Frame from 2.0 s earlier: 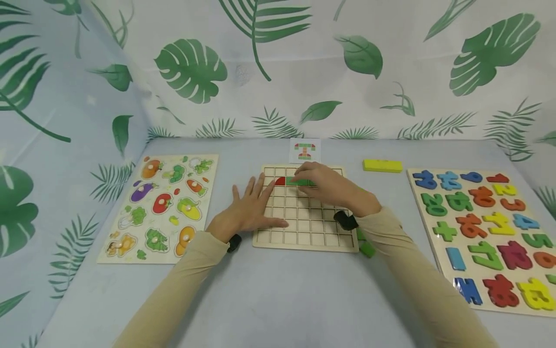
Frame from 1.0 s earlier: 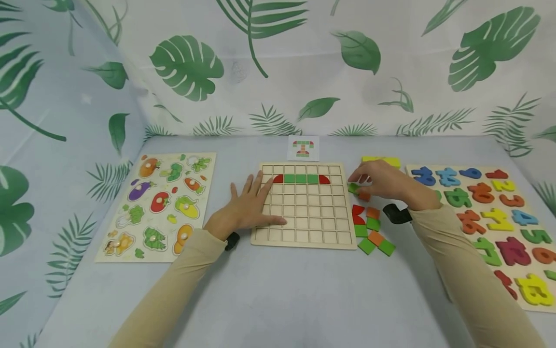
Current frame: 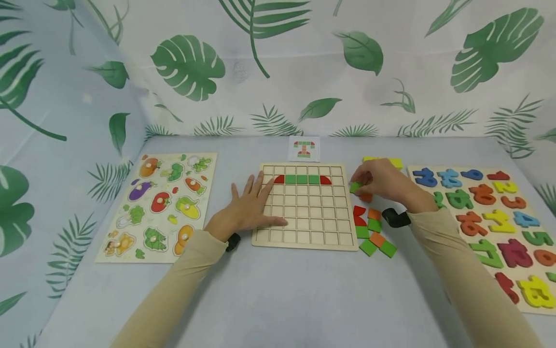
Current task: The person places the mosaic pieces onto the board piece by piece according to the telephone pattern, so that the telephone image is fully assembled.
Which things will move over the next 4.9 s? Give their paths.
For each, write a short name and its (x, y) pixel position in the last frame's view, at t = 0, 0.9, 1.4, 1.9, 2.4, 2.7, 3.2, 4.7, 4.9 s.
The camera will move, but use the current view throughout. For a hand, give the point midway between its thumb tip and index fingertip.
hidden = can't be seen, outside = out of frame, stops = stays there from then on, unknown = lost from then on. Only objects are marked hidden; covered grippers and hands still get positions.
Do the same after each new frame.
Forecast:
green square tile: (354, 187) (336, 182) (327, 190) stops
right hand: (362, 189) (344, 182) (336, 188) (335, 188) (334, 188) (334, 190) (343, 198) (377, 227) (377, 227)

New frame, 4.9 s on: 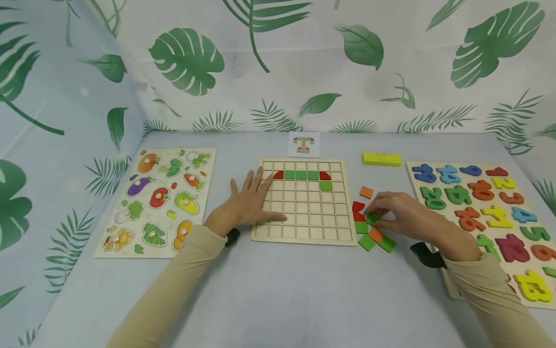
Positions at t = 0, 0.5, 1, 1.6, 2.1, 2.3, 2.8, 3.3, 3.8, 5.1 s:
green square tile: (373, 218) (373, 220) (373, 222) (336, 199) (291, 181) (283, 182) (278, 184) stops
right hand: (376, 223) (378, 224) (380, 226) (347, 202) (301, 183) (293, 182) (286, 182) (285, 182) (285, 182) (310, 191)

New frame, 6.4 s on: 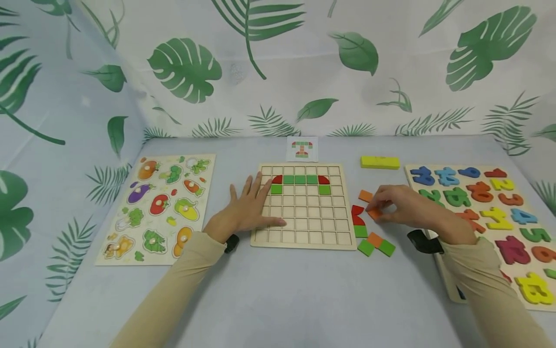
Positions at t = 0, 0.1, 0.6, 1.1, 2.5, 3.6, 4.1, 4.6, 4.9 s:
orange square tile: (374, 214) (375, 213) (378, 215) (379, 215) (302, 189) stops
right hand: (379, 218) (380, 218) (383, 220) (383, 217) (310, 186) (309, 188) (308, 189) (317, 193) (346, 187)

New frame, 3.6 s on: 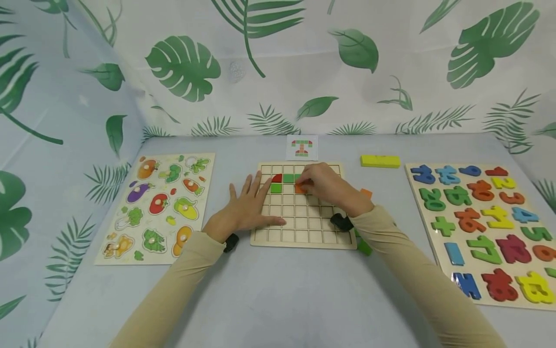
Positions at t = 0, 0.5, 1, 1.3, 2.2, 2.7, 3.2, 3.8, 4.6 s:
orange square tile: (366, 193) (366, 193) hidden hidden (364, 195) (364, 195) (364, 194) (364, 194) (315, 191)
right hand: (309, 187) (308, 188) (317, 192) (346, 186) (369, 191) (372, 192) (371, 194) (372, 196) (323, 194)

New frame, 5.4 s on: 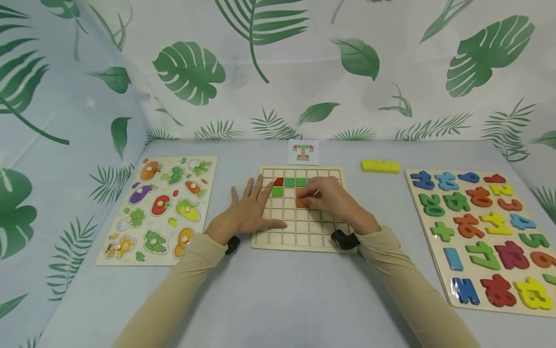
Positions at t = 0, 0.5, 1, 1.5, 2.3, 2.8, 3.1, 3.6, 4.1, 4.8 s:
orange square tile: (374, 242) (374, 242) (374, 242) (374, 242) (374, 242) (373, 241) (375, 243) (377, 240) (375, 231) (372, 223)
right hand: (310, 200) (309, 201) (308, 200) (309, 202) (335, 217) (375, 243) (382, 247) (382, 243) (380, 234) (377, 227)

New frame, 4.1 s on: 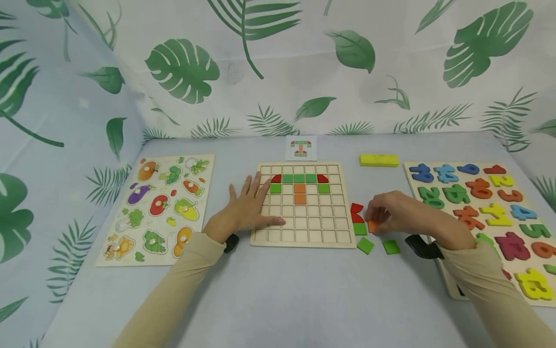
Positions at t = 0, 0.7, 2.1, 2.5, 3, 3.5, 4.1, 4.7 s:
orange square tile: (374, 226) (370, 219) (299, 209) stops
right hand: (379, 229) (376, 223) (307, 208) (307, 210) (307, 210) (308, 211) (330, 202) (368, 205)

